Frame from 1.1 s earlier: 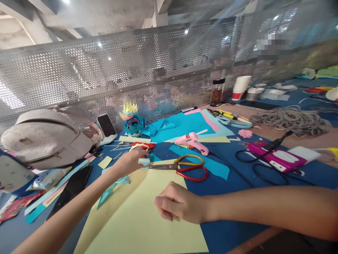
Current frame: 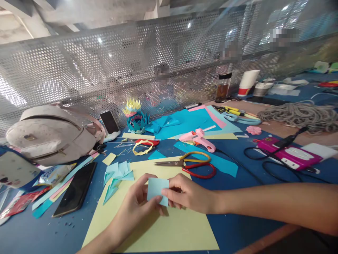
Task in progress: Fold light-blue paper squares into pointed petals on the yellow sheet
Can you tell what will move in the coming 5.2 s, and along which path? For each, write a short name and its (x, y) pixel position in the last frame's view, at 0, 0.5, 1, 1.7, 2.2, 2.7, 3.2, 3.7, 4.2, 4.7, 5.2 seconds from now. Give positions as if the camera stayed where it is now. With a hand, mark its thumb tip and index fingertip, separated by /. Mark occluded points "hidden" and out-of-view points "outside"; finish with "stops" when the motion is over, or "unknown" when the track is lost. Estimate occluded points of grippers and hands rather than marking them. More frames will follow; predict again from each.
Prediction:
left hand: (166, 194)/(162, 186) (165, 207)/(161, 182) (163, 202)/(160, 195) (160, 195)/(159, 195) (160, 196)/(159, 197) (159, 196)/(159, 197) (164, 191)/(164, 192) (165, 192)/(162, 193) (163, 192)/(158, 200) (165, 196)/(161, 205) (167, 196)/(160, 205)
right hand: (157, 194)/(170, 207) (161, 198)/(175, 206) (161, 197)/(173, 207) (160, 197)/(173, 205) (160, 194)/(173, 205) (160, 197)/(171, 205) (159, 186)/(175, 193) (160, 187)/(176, 193) (160, 188)/(177, 194) (159, 198)/(176, 203) (158, 196)/(176, 205)

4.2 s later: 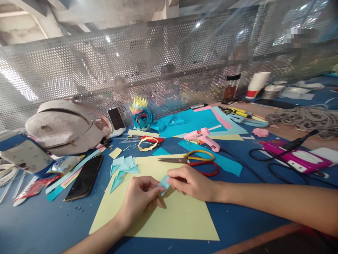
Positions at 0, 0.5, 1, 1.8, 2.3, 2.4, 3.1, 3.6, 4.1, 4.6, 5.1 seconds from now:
light-blue paper square: (165, 184) (167, 186) (167, 187) (167, 189) (171, 194) (171, 194) (172, 189) (171, 185) (173, 187) (172, 187) (171, 185)
left hand: (167, 184)/(162, 193) (170, 188)/(165, 197) (172, 189)/(164, 197) (173, 191)/(164, 199) (177, 194)/(169, 204) (177, 194)/(169, 203) (172, 190)/(167, 193) (173, 188)/(167, 192) stops
right hand: (165, 180)/(181, 187) (164, 189)/(180, 196) (163, 187)/(180, 198) (164, 185)/(184, 203) (165, 190)/(185, 204) (165, 189)/(185, 203) (165, 191)/(187, 206) (166, 193)/(188, 208) (166, 198)/(185, 214) (168, 201)/(184, 214) (168, 196)/(183, 215)

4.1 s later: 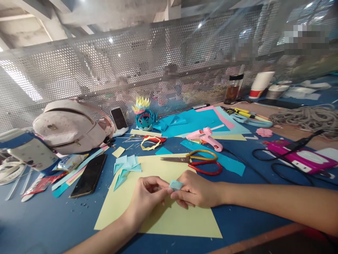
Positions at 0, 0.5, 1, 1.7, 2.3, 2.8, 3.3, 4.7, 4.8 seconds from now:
left hand: (179, 187)/(171, 192) (178, 186)/(170, 191) (178, 187)/(170, 191) (180, 194)/(171, 197) (181, 192)/(172, 197) (179, 188)/(170, 194) (177, 185)/(168, 192) (181, 201)/(173, 187) (182, 198)/(172, 187)
right hand: (170, 195)/(189, 212) (171, 198)/(187, 212) (172, 194)/(186, 213) (170, 185)/(186, 203) (172, 185)/(186, 202) (171, 192)/(188, 206) (170, 195)/(181, 209) (168, 212)/(179, 200) (169, 210)/(181, 198)

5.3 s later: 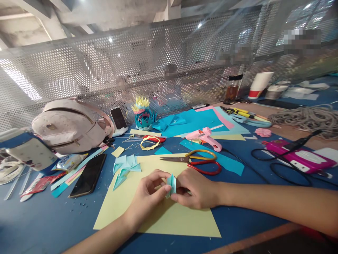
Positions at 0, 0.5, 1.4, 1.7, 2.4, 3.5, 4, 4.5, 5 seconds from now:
light-blue paper square: (172, 184) (171, 182) (172, 186) (173, 188) (172, 188) (170, 193) stops
left hand: (174, 183)/(174, 181) (173, 180)/(173, 181) (175, 190)/(179, 186) (174, 185)/(177, 183) (169, 179)/(166, 178) unknown
right hand: (173, 198)/(184, 198) (173, 188)/(178, 204) (174, 187)/(180, 212) (177, 191)/(177, 210) (169, 189)/(172, 204) (169, 194)/(179, 204) (169, 194)/(184, 202) stops

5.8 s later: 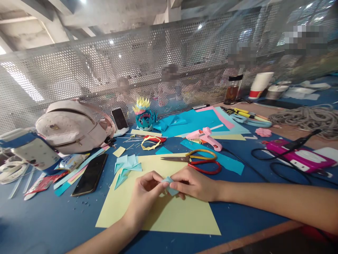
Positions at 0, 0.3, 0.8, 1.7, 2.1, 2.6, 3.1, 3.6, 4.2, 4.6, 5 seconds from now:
right hand: (168, 185)/(181, 196) (168, 185)/(170, 186) (167, 184)/(169, 183) (166, 183)/(169, 184) (166, 182)/(168, 185) (166, 184)/(169, 185) (166, 181)/(174, 183) (167, 181)/(175, 181) (168, 180)/(175, 182) (166, 183)/(171, 179) (165, 184)/(172, 181)

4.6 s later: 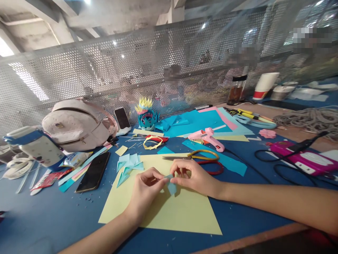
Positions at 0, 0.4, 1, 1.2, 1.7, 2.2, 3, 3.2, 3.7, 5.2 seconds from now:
light-blue paper square: (171, 185) (169, 182) (168, 181) (168, 180) (167, 180) (166, 178) (166, 177) (165, 177) (164, 179) (170, 176)
left hand: (170, 178)/(166, 184) (169, 176)/(164, 182) (167, 175)/(163, 181) (167, 175)/(163, 181) (167, 175)/(163, 181) (165, 173)/(161, 179) (165, 174)/(162, 179) (166, 174)/(163, 176) (171, 180)/(170, 173) (171, 176)/(171, 173)
right hand: (168, 182)/(173, 179) (167, 183)/(174, 180) (167, 182)/(172, 179) (166, 182)/(173, 180) (166, 181)/(171, 180) (166, 183)/(171, 180) (166, 182)/(174, 181) (167, 182)/(172, 181) (168, 181)/(170, 181) (169, 173)/(177, 185)

